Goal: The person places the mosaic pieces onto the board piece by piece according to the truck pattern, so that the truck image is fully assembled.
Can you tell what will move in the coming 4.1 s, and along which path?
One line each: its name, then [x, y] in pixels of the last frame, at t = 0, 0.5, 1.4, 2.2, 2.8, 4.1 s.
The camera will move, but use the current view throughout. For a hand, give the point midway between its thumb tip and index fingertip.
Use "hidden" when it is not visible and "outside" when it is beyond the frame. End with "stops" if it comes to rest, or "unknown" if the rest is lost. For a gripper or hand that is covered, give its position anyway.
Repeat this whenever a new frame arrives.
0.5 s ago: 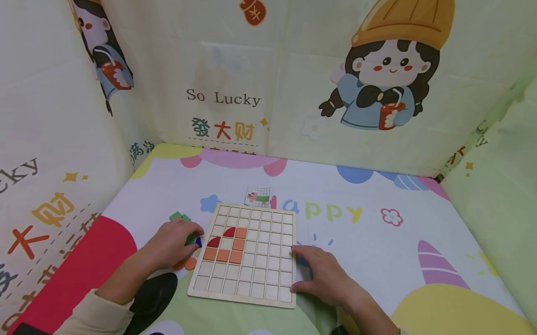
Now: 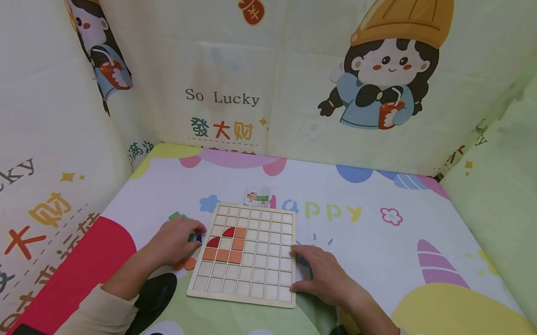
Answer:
blue semicircle tile: [199, 238] [199, 234] [201, 232] [201, 231] [213, 232] [227, 242]
left hand: [200, 242] [201, 237] [200, 236] [200, 236] [212, 236] [225, 246]

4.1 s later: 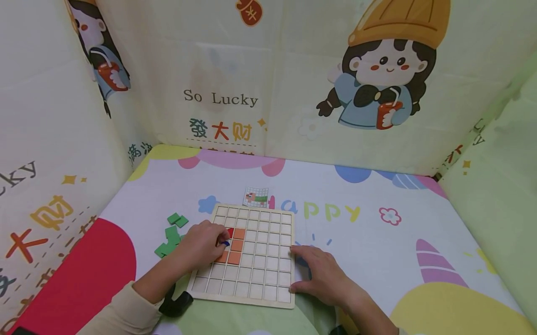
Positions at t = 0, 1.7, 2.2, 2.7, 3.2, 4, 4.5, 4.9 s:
left hand: [224, 247] [222, 248] [223, 248] [223, 255] [221, 260] [218, 254] [199, 247] [189, 246]

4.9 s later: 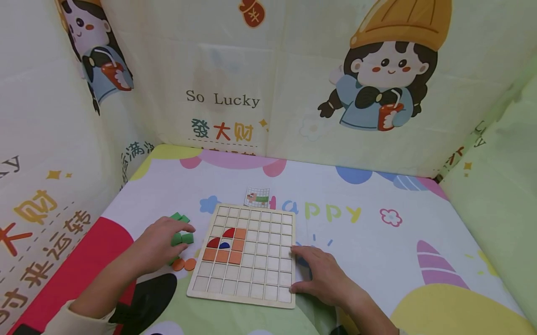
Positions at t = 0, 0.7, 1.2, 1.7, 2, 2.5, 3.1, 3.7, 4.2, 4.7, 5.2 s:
green square tile: [188, 238] [188, 238] [188, 238] [186, 238] [187, 238] [186, 238] [186, 238] [194, 232] [213, 237] [229, 244] [244, 255]
left hand: [190, 244] [185, 245] [185, 245] [184, 244] [185, 244] [185, 246] [185, 246] [193, 239] [212, 245] [228, 251] [243, 259]

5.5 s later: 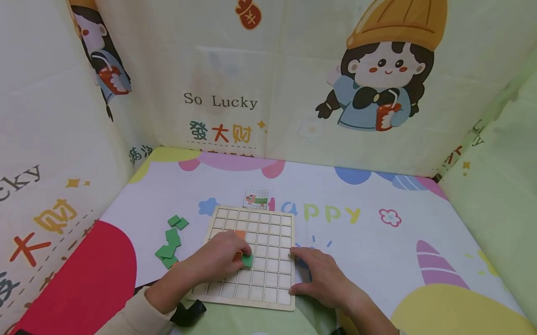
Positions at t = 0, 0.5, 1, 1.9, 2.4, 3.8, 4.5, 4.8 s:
green square tile: [169, 251] [169, 251] [169, 251] hidden hidden [169, 254] [180, 253] [186, 251]
left hand: [247, 264] [246, 266] [247, 268] [204, 251] [181, 247] [167, 259] [177, 259] [182, 258]

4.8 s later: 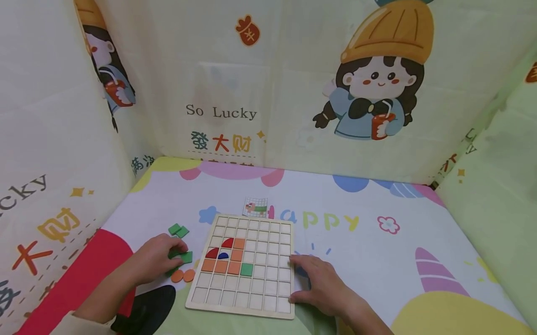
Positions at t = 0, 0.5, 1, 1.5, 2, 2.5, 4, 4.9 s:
green square tile: [186, 257] [188, 257] [192, 253] [216, 254] [242, 261] [254, 267] [259, 271] [259, 271]
left hand: [182, 264] [183, 264] [190, 261] [214, 261] [239, 266] [254, 273] [258, 275] [213, 257]

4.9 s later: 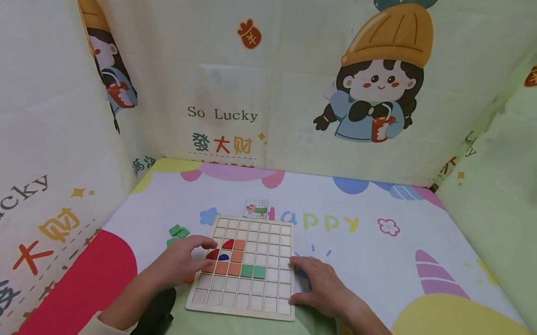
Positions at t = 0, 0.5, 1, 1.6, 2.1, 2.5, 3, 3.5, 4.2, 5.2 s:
green square tile: [171, 269] [171, 269] [171, 269] [171, 270] [173, 270] [176, 267] [183, 262] [197, 254] [227, 252] [256, 263]
left hand: [214, 258] [184, 263] [173, 271] [170, 275] [170, 276] [173, 275] [181, 269] [195, 260] [226, 255] [256, 266]

